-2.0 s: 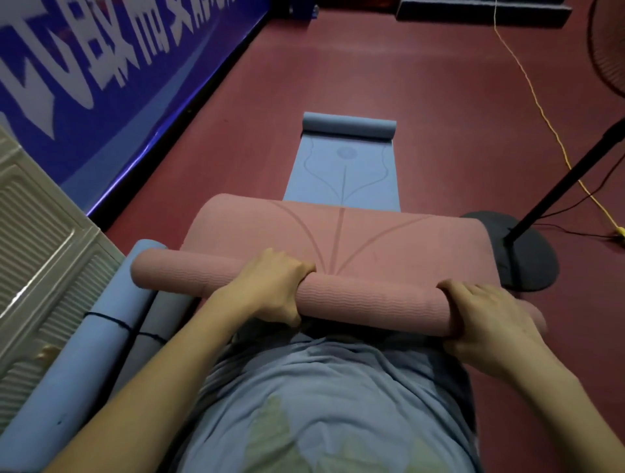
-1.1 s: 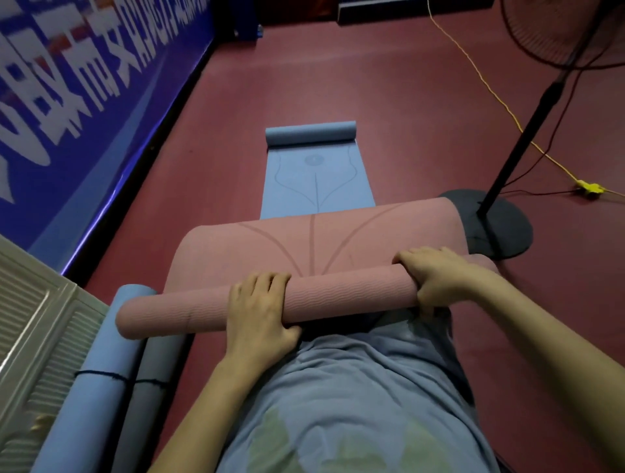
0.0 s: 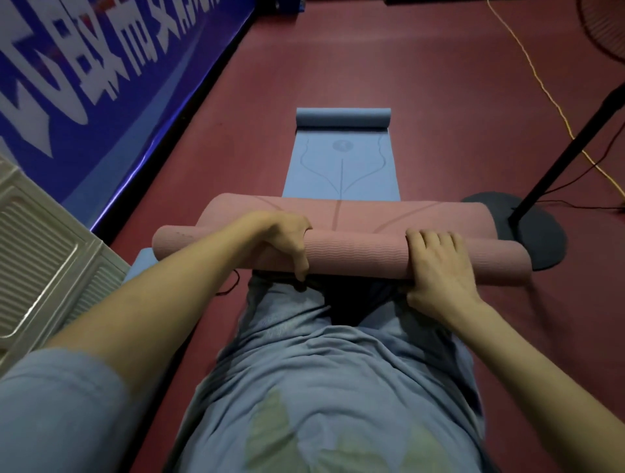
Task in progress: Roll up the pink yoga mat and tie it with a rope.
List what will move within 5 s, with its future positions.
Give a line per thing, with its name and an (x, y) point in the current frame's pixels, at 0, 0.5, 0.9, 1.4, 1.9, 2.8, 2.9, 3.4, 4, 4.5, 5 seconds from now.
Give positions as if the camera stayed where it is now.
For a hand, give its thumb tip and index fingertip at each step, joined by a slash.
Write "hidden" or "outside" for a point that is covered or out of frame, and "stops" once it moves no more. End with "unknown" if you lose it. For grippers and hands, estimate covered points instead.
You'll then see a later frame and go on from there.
pink yoga mat: (342, 251) (340, 245) (340, 239) (341, 234) (343, 223) (345, 283) (344, 279) (343, 264) (342, 253) (345, 242) (345, 235)
left hand: (301, 281)/(309, 249) (316, 276)/(312, 234) (321, 270)/(302, 226) (309, 261)/(301, 224) (320, 250)/(313, 207) (311, 316)/(308, 271) (312, 311)/(309, 271) (323, 296)/(320, 251) (312, 283)/(316, 244) (325, 272)/(326, 230) (323, 264)/(323, 222)
right hand: (416, 294)/(414, 246) (403, 274)/(404, 231) (406, 281)/(401, 234) (397, 268)/(391, 213) (399, 245)/(391, 217) (413, 321)/(411, 286) (410, 318)/(406, 279) (401, 302)/(396, 255) (397, 293)/(388, 243) (401, 269)/(392, 236) (393, 269)/(387, 228)

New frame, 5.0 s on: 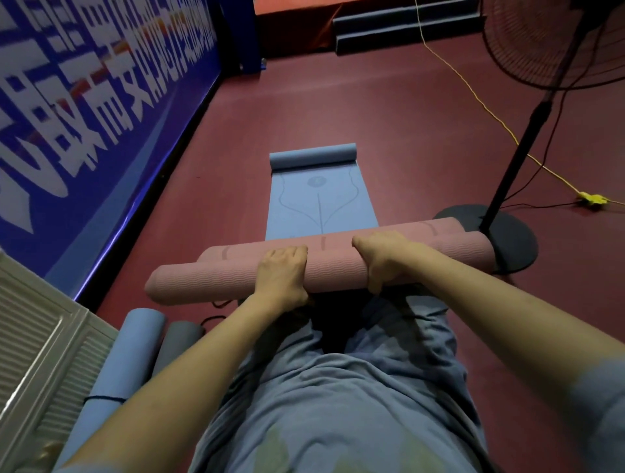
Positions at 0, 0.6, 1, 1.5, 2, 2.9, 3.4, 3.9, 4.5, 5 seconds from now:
pink yoga mat: (324, 267) (321, 260) (321, 256) (323, 258) (322, 251) (326, 237) (326, 233) (330, 229) (329, 226) (329, 224)
left hand: (307, 298)/(302, 258) (313, 290)/(306, 249) (314, 294)/(304, 244) (306, 284)/(306, 252) (317, 283)/(306, 244) (326, 265)/(314, 230) (323, 256)/(312, 230) (326, 251)/(318, 219) (327, 253)/(324, 209) (322, 241)/(317, 217)
right hand: (373, 293)/(361, 255) (366, 285)/(361, 246) (364, 281)/(354, 244) (364, 282)/(356, 244) (362, 269)/(348, 240) (356, 250)/(333, 228) (344, 245)/(337, 223) (348, 243)/(334, 219) (346, 239)/(331, 213) (343, 240)/(337, 213)

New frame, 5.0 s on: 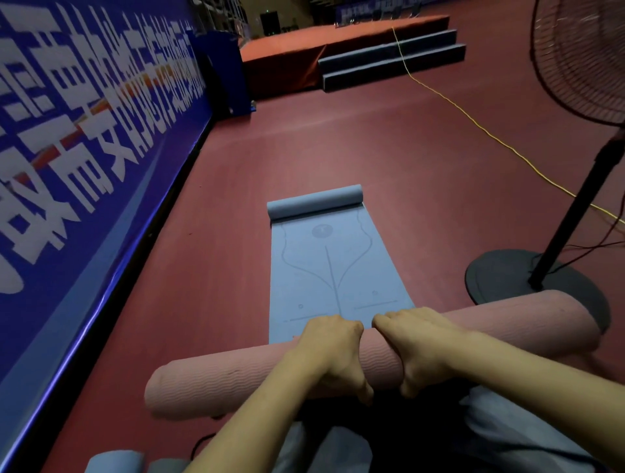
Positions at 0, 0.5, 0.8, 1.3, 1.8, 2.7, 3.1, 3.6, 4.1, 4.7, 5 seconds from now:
pink yoga mat: (377, 358) (359, 355) (360, 351) (369, 416) (350, 439) (361, 406) (360, 389) (367, 441) (364, 414) (355, 391) (360, 387)
left hand: (371, 394)/(354, 343) (312, 412)/(304, 340) (308, 404)/(305, 348) outside/(302, 393) outside/(293, 421) (295, 449)/(281, 378) outside/(286, 356) outside/(302, 424) outside/(309, 380) outside/(306, 365) outside/(312, 357)
right hand: (404, 391)/(385, 337) (395, 385)/(378, 332) (443, 380)/(408, 315) (551, 472)/(491, 365) (509, 437)/(472, 352) (481, 472)/(497, 381) (484, 456)/(461, 356) outside/(488, 406) (513, 465)/(472, 366) (476, 456)/(423, 322) (483, 429)/(440, 339)

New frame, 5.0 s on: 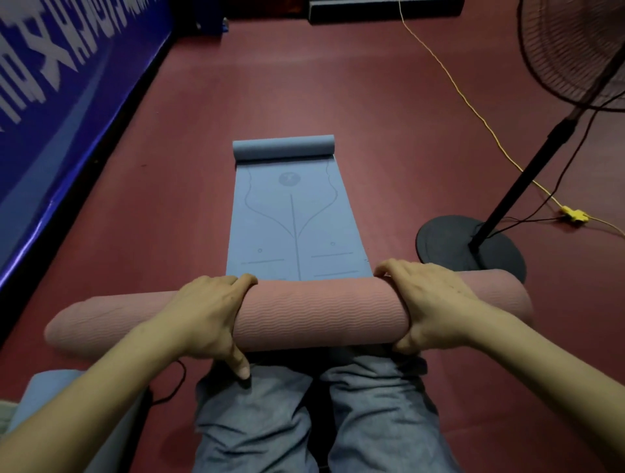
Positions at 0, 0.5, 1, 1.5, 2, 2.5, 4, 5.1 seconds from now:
pink yoga mat: (298, 314) (305, 366) (300, 345) (301, 332) (306, 321) (310, 358) (321, 316) (306, 349)
left hand: (254, 381)/(258, 288) (241, 438)/(258, 346) (230, 406)/(260, 339) (280, 411)/(265, 300) (266, 373)/(278, 296) (260, 423)/(277, 339) (290, 360)/(281, 292) (269, 420)/(270, 339)
right hand: (396, 350)/(376, 278) (426, 416)/(394, 326) (399, 389)/(376, 308) (397, 365)/(369, 295) (384, 369)/(357, 284) (403, 412)/(378, 326) (396, 371)/(383, 282) (404, 385)/(377, 313)

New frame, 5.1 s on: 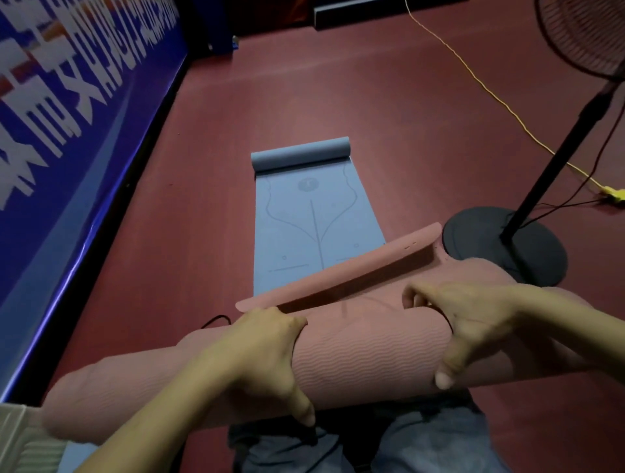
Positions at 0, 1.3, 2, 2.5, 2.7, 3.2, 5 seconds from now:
pink yoga mat: (342, 353) (342, 314) (339, 332) (327, 318) (330, 316) (338, 310) (342, 315)
left hand: (313, 425)/(306, 345) (311, 365)/(307, 303) (321, 388)/(327, 296) (327, 371)/(307, 278) (328, 359)/(302, 294) (317, 362)/(311, 291) (320, 373)/(311, 302)
right hand: (445, 386)/(411, 314) (426, 358)/(402, 279) (427, 368)/(415, 290) (393, 312)/(387, 271) (392, 320)/(396, 284) (418, 349)/(405, 282) (427, 359)/(410, 286)

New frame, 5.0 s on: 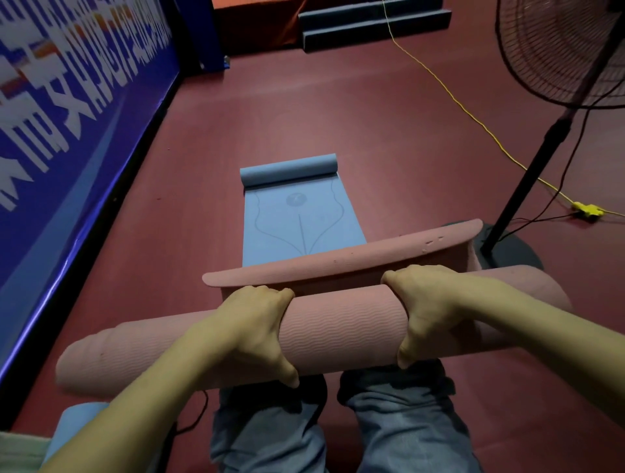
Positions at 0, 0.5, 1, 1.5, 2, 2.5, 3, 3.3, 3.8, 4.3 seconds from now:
pink yoga mat: (322, 327) (324, 333) (327, 339) (322, 327) (327, 342) (331, 360) (334, 325) (333, 319) (337, 364) (329, 339)

